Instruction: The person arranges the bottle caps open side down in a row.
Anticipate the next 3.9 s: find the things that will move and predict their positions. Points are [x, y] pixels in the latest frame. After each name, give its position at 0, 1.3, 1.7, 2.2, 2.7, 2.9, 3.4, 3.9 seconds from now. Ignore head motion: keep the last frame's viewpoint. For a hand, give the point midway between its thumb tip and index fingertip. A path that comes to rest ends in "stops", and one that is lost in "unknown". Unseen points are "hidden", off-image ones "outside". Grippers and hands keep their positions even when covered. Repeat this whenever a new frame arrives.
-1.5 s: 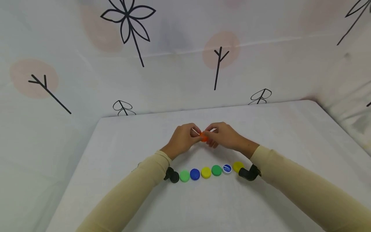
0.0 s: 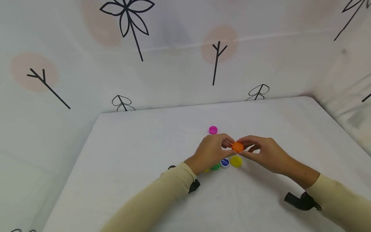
orange bottle cap: [238, 148] [249, 160] stops
left hand: [242, 149] [252, 162] [252, 162] [243, 151] [221, 133] [218, 132] stops
right hand: [244, 150] [255, 163] [255, 163] [253, 155] [234, 139] [228, 135] [222, 132] [220, 133]

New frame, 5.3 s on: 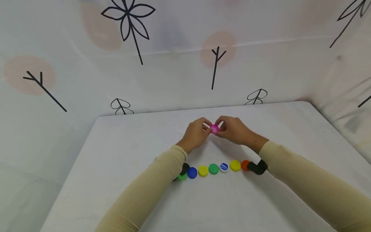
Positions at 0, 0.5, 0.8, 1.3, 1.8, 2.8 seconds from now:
pink bottle cap: [214, 129] [214, 129] [213, 130] [215, 132] [234, 144] [257, 158]
left hand: [217, 128] [218, 128] [218, 131] [220, 134] [239, 146] [260, 160]
right hand: [221, 132] [219, 125] [219, 129] [223, 133] [240, 145] [262, 162]

